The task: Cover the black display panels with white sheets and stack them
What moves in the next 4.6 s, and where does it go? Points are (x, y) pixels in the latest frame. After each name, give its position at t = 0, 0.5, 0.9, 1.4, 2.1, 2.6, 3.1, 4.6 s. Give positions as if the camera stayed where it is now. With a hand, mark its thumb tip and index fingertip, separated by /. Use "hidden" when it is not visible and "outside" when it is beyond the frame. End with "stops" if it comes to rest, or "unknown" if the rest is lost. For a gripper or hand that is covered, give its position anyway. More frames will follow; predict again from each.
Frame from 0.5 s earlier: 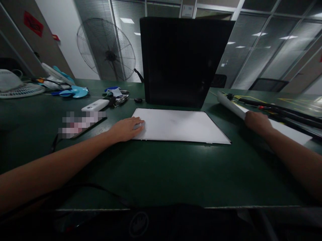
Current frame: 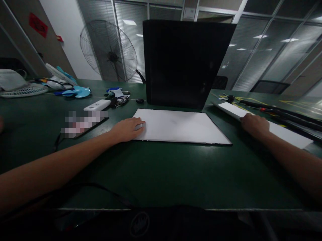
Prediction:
glossy white sheet: (262, 124) (263, 124) (251, 87) (204, 117) (176, 125) (178, 123) (178, 123) (180, 119)
left hand: (144, 128)/(144, 121) (144, 128)/(145, 121) (144, 128)/(144, 121) (144, 122)/(142, 117) (142, 124)/(139, 119) (145, 127)/(144, 121) (142, 122)/(140, 120) (148, 142)/(148, 122)
right hand: (241, 118)/(246, 120) (241, 121)/(243, 116) (255, 107)/(256, 106) (206, 134)/(202, 132) (202, 148)/(191, 136) (200, 143)/(190, 133) (199, 143)/(190, 131) (207, 144)/(201, 142)

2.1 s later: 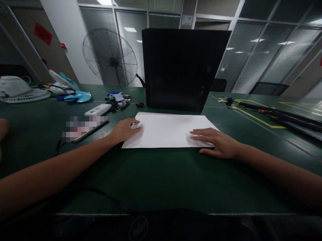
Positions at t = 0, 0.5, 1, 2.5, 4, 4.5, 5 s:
black display panel: (174, 134) (174, 134) (174, 134) (174, 132) (199, 141) (236, 132) (260, 126)
glossy white sheet: (171, 130) (173, 128) (173, 128) (174, 126) (199, 136) hidden hidden
left hand: (142, 128)/(139, 123) (144, 131)/(143, 125) (142, 125)/(140, 123) (148, 146)/(147, 126) (154, 143)/(166, 141) (144, 128)/(148, 115) (145, 132)/(143, 124)
right hand: (202, 151)/(190, 139) (199, 146)/(189, 136) (198, 146)/(190, 134) (206, 147)/(199, 146) (225, 158)/(215, 156) unknown

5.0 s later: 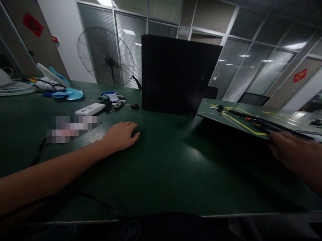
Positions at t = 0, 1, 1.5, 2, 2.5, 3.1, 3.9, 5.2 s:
black display panel: (247, 133) (251, 117) (260, 117) (202, 118) (155, 136) (164, 138) stops
matte white sheet: hidden hidden hidden hidden hidden hidden (225, 126) (238, 131)
glossy white sheet: hidden hidden hidden (262, 149) (262, 149) (239, 130) (254, 96) (162, 135)
left hand: (140, 134)/(138, 126) (137, 132)/(132, 125) (137, 132)/(132, 125) (129, 114)/(129, 123) (132, 123)/(129, 125) (136, 135)/(134, 126) (137, 135)/(134, 125) (133, 131)/(132, 125)
right hand: (272, 146)/(275, 148) (261, 105)/(261, 99) (270, 94)/(276, 88) (227, 122)/(228, 109) (178, 162)/(172, 146) (221, 128)/(224, 129) (263, 104)/(263, 100) (222, 130)/(225, 128)

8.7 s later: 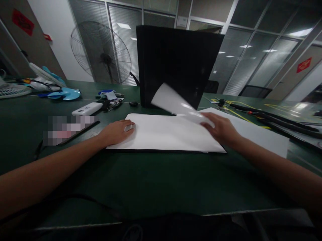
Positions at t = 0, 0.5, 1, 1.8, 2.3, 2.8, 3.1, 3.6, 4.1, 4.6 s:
clear glossy film: (189, 111) (175, 133) (171, 133) (165, 133) (164, 133) (165, 133) (165, 133) (165, 133) (165, 133) hidden
translucent white sheet: (249, 131) (249, 131) (249, 131) (249, 131) (249, 131) (249, 131) (243, 124) (236, 99) (190, 131) (168, 134)
right hand: (203, 125)/(200, 115) (191, 139)/(182, 127) (206, 124)/(206, 123) (202, 139)/(193, 129) (201, 154)/(187, 136) (211, 123)/(209, 116) (219, 123)/(222, 124) (243, 108)/(242, 108) (189, 144)/(185, 141) (196, 130)/(193, 122)

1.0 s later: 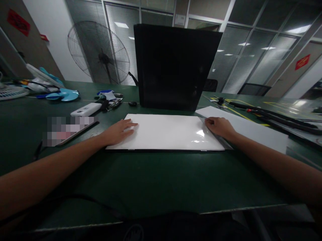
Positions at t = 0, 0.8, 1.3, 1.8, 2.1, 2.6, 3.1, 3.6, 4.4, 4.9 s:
translucent white sheet: (246, 127) (246, 127) (246, 127) (246, 127) (241, 122) (234, 97) (188, 129) (167, 133) (166, 132) (164, 132)
left hand: (134, 130)/(137, 125) (133, 131)/(135, 124) (131, 130)/(135, 125) (134, 129)/(134, 124) (133, 129)/(134, 124) (133, 129)/(134, 124) (134, 124)/(133, 122) (134, 130)/(133, 122) stops
right hand: (206, 122)/(205, 122) (202, 138)/(192, 128) (201, 152)/(186, 135) (210, 122)/(209, 115) (218, 122)/(222, 122) (242, 106)/(241, 106) (189, 143)/(184, 140) (195, 129)/(192, 121) (198, 127)/(198, 123) (197, 156)/(183, 138)

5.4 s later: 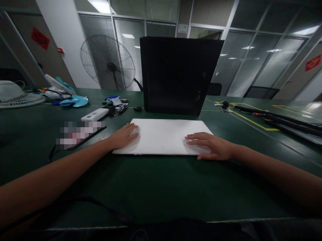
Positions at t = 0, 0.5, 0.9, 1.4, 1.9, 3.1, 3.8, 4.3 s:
black display panel: (168, 141) (169, 141) (169, 141) (168, 136) (176, 136) (256, 134) hidden hidden
translucent white sheet: (168, 137) (169, 136) (169, 134) (168, 128) (175, 132) (255, 126) (227, 118) (212, 113)
left hand: (138, 134)/(138, 127) (137, 131)/(137, 128) (123, 131)/(133, 124) (126, 126)/(134, 123) (131, 134)/(140, 126) (142, 135)/(143, 130) stops
right hand: (200, 158)/(187, 143) (201, 159)/(191, 156) (205, 158)/(198, 157) (212, 147)/(207, 146) (195, 149)/(190, 145) (302, 140)/(297, 136) unknown

